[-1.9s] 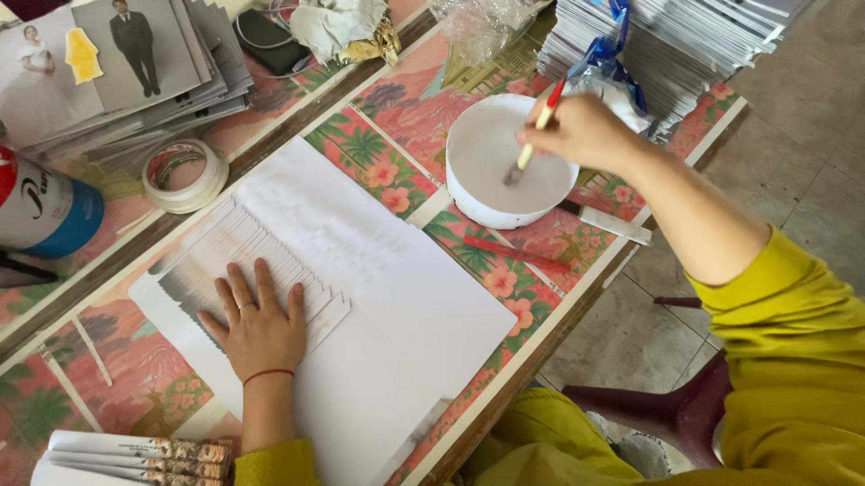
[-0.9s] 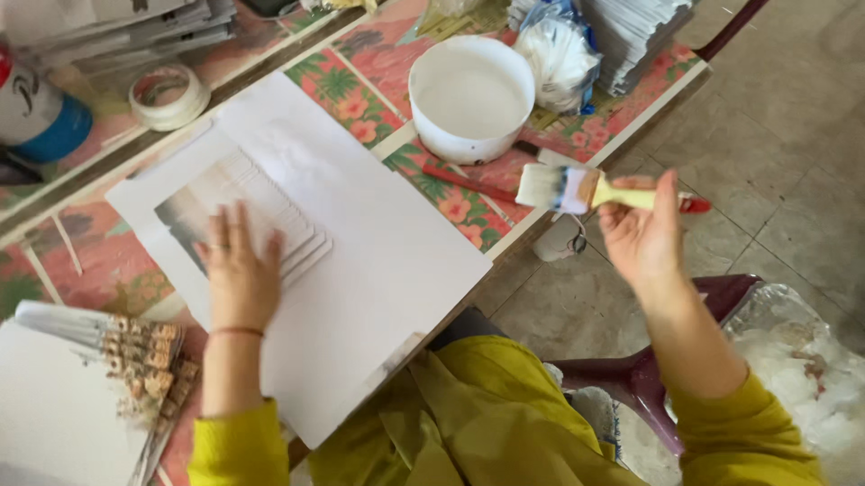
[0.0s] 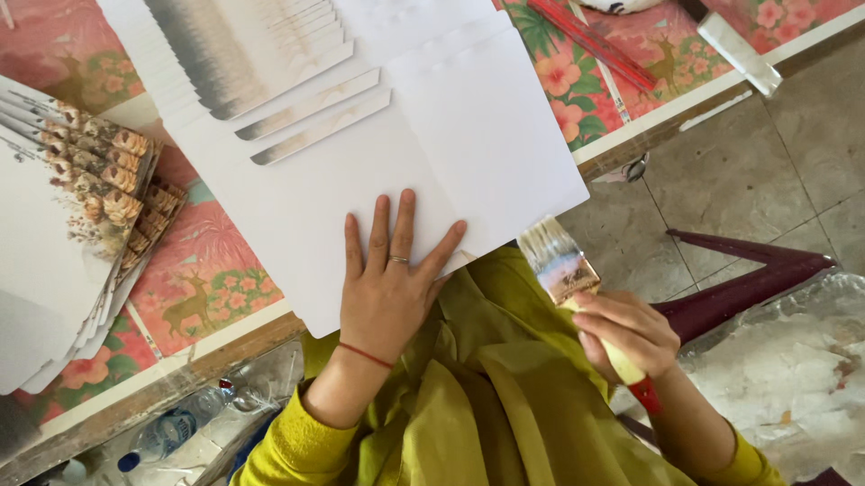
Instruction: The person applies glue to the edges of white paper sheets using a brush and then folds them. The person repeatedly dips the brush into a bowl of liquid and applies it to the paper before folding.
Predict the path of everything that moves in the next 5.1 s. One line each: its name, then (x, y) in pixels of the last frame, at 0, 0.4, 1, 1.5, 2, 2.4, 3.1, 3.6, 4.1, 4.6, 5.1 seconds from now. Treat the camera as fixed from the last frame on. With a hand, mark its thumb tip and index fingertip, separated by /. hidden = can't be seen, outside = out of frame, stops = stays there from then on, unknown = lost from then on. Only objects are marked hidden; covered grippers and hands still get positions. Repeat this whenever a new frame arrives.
glue brush with cream and red handle: (591, 311) (615, 291) (678, 246) (446, 234) (509, 214) (639, 128) (586, 294) (610, 277) (624, 245) (461, 232) (511, 121)
white paper sheet with floral print: (416, 182) (416, 182) (425, 178) (382, 203) (377, 205) (352, 222) (286, 224) (281, 229) (313, 225) (197, 169) (352, 231)
white paper sheet with floral print: hidden hidden hidden (445, 143) (445, 143) (445, 143) (445, 143) (445, 143) (489, 173) (360, 205) (414, 191)
left hand: (456, 266)/(468, 222) (454, 269)/(468, 224) (439, 274)/(434, 215) (287, 245)/(327, 201) (429, 263)/(431, 223) (441, 324)/(422, 356) (436, 267)/(400, 260) (438, 270)/(402, 257) (463, 280)/(430, 265) (297, 346)/(268, 319) (424, 300)/(489, 284)
right hand: (585, 332)/(581, 325) (605, 309)/(603, 298) (673, 185)/(645, 182) (442, 236)/(428, 180) (450, 191)/(423, 188) outside (576, 313)/(573, 306) (604, 298)/(602, 285) (598, 195)/(583, 196) (456, 235)/(452, 170) (452, 88)/(421, 73)

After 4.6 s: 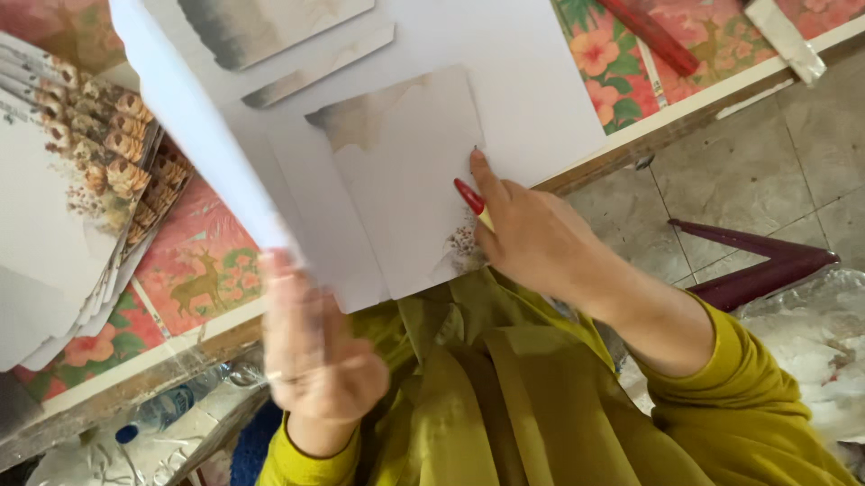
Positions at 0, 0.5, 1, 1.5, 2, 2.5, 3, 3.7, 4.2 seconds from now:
glue brush with cream and red handle: (485, 219) (552, 103) (609, 261) (571, 304) (662, 268) (524, 196) (511, 208) (547, 222) (551, 218)
white paper sheet with floral print: (210, 142) (373, 212) (285, 202) (286, 204) (275, 205) (314, 195) (330, 191) (25, 119) (25, 119)
white paper sheet with floral print: (392, 189) (470, 176) (375, 122) (386, 115) (376, 114) (410, 120) (436, 136) (144, 202) (144, 202)
white paper sheet with floral print: (527, 94) (527, 94) (527, 94) (527, 94) (561, 122) (475, 156) (476, 187) (381, 191) (369, 185)
left hand: (324, 337)/(297, 309) (457, 291)/(525, 277) (465, 254)/(425, 248) (471, 257)/(430, 242) (464, 268)/(427, 254) (427, 259)/(429, 250) (422, 302)/(418, 288) (330, 217)/(302, 185) (398, 236)/(394, 214)
right hand: (480, 222)/(478, 153) (494, 63)/(457, 45) (628, 308)/(632, 301) (576, 317)/(574, 317) (656, 263)/(650, 252) (503, 234)/(506, 187) (490, 212)/(469, 147) (509, 213)/(472, 174) (513, 217)/(475, 179)

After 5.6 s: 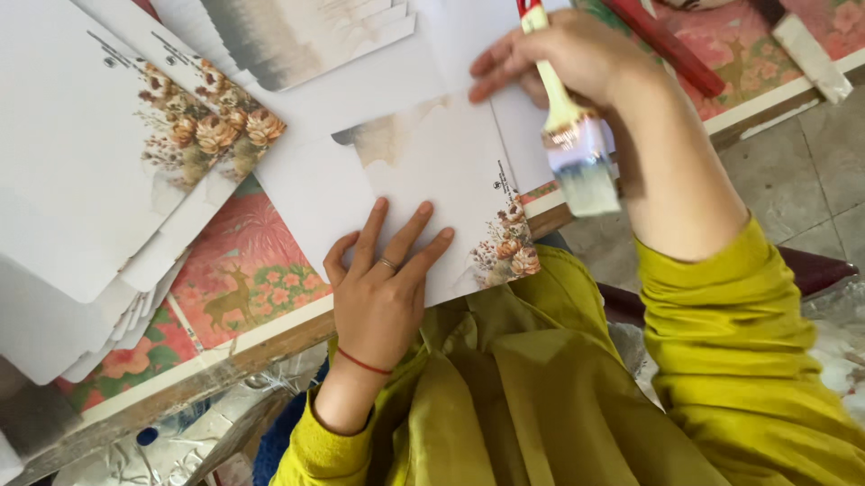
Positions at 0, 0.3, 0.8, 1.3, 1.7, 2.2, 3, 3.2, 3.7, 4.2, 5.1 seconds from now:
glue brush with cream and red handle: (561, 115) (676, 157) (810, 221) (645, 302) (582, 309) (602, 298) (626, 309) (509, 243) (542, 248) (595, 124) (725, 269)
white paper sheet with floral print: (419, 203) (403, 209) (313, 191) (364, 228) (370, 230) (372, 224) (396, 229) (352, 244) (376, 229) (374, 262) (306, 182)
white paper sheet with floral print: (544, 111) (544, 111) (544, 111) (544, 111) (544, 111) (544, 111) (537, 173) (435, 199) (499, 253) (490, 257) (441, 188)
left hand: (415, 255)/(449, 235) (511, 279)/(512, 224) (453, 261)/(452, 216) (474, 289)/(461, 282) (492, 279)/(478, 261) (489, 278)/(485, 259) (498, 287)/(491, 265) (436, 312)/(435, 281) (475, 297)/(474, 281) (473, 318)/(516, 334) (440, 268)/(438, 236)
right hand: (506, 73)/(480, 84) (642, 71)/(612, 64) (844, 264)/(828, 250) (639, 325)/(645, 315) (580, 327)/(573, 322) (595, 315)/(601, 308) (567, 221)/(550, 201) (499, 244)/(492, 187) (499, 249)/(496, 248) (556, 48)/(524, 43) (749, 297)/(740, 276)

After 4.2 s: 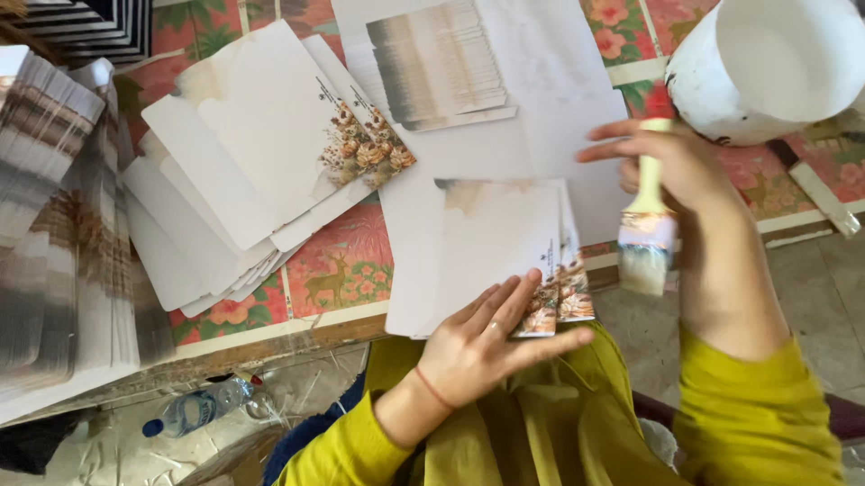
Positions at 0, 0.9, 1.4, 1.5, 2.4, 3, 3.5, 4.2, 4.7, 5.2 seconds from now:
glue brush with cream and red handle: (649, 203) (754, 347) (719, 354) (704, 356) (613, 378) (732, 365) (632, 286) (669, 307) (789, 323) (623, 350)
white paper sheet with floral print: (473, 257) (427, 195) (435, 244) (434, 244) (443, 239) (442, 230) (457, 241) (490, 249) (437, 222) (440, 232)
white paper sheet with floral print: (573, 257) (527, 215) (528, 246) (528, 246) (530, 256) (528, 262) (543, 265) (569, 271) (522, 231) (524, 242)
white paper sheet with floral print: (568, 149) (568, 149) (568, 149) (568, 149) (568, 149) (568, 149) (675, 219) (653, 270) (565, 243) (576, 251)
left hand: (538, 320)/(580, 326) (513, 282)/(513, 260) (526, 308)/(508, 293) (532, 308)/(508, 298) (547, 300)/(531, 283) (542, 299)/(531, 291) (537, 304)/(538, 295) (548, 322)/(562, 319) (536, 299)/(505, 288) (549, 306)/(520, 284)
right hand: (625, 143)/(600, 137) (777, 373)/(768, 356) (731, 380)/(733, 363) (708, 381)/(711, 367) (613, 395)/(611, 385) (726, 350)/(710, 343) (614, 261)/(590, 216) (636, 281)/(604, 240) (831, 363)/(800, 334) (617, 363)/(617, 353)

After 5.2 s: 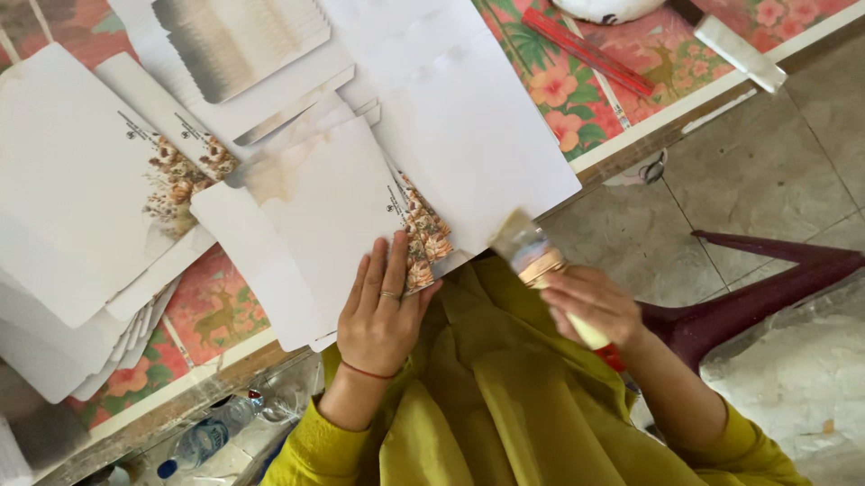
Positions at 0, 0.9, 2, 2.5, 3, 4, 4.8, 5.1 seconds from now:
glue brush with cream and red handle: (554, 289) (695, 295) (468, 243) (483, 246) (507, 263) (517, 146) (551, 149) (551, 150)
white paper sheet with floral print: (311, 232) (295, 238) (259, 261) (47, 238) (47, 238) (47, 238) hidden hidden
white paper sheet with floral print: (416, 209) (382, 174) (279, 258) (158, 171) (158, 171) (158, 171) hidden hidden
white paper sheet with floral print: (435, 223) (399, 189) (300, 255) (222, 163) (222, 163) (222, 163) hidden hidden
white paper sheet with floral print: (466, 155) (445, 145) (362, 224) (352, 234) (352, 227) (351, 229) (42, 227) (19, 253)
left hand: (445, 280)/(412, 264) (368, 290)/(372, 312) (250, 342)/(263, 355) (259, 278)/(228, 241) (382, 270)/(362, 231) (433, 299)/(408, 252) (262, 214)/(261, 170) (185, 199)/(192, 176)
right hand: (553, 303)/(547, 295) (731, 266)/(694, 267) (442, 244)/(422, 189) (454, 252)/(440, 216) (468, 251)/(433, 207) (458, 110)/(425, 106) (502, 110)/(470, 105) (505, 109)/(473, 105)

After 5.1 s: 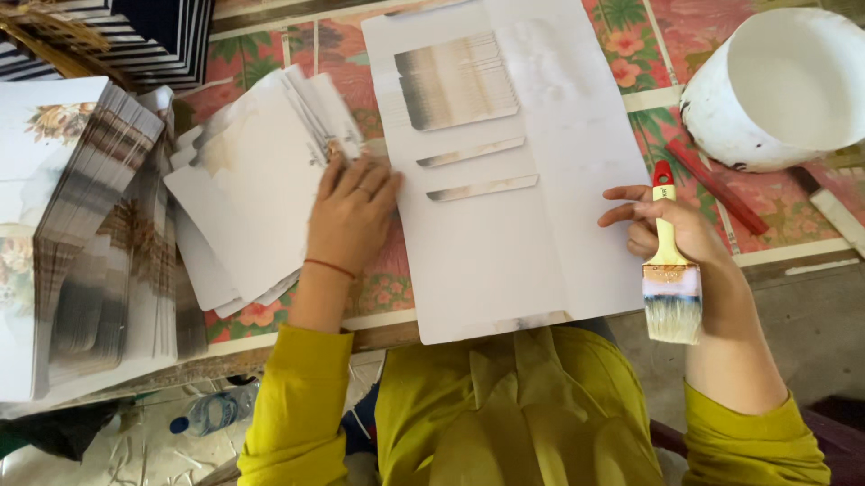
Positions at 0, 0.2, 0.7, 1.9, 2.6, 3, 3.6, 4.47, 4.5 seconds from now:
glue brush with cream and red handle: (668, 254) (686, 237) outside (660, 404) (735, 395) (668, 395) (582, 306) (839, 318) (850, 310)
white paper sheet with floral print: (257, 189) (274, 206) stops
white paper sheet with floral print: (527, 257) (527, 257) (527, 257) (527, 257) (536, 256) (553, 258) (500, 259) (511, 247) (510, 223)
left hand: (389, 193)/(402, 178) (444, 230)/(448, 191) (542, 303)/(551, 296) (569, 318)/(585, 286) (570, 327)/(573, 284) (576, 325)/(584, 295) (493, 288)/(496, 256) (563, 354)/(585, 350) (549, 339)/(565, 323)
right hand: (638, 210)/(608, 199) (703, 177)/(669, 185) outside (650, 424)/(652, 414) (740, 380)/(728, 377) (615, 289)/(607, 269) (573, 299)/(567, 256) outside/(864, 272) outside

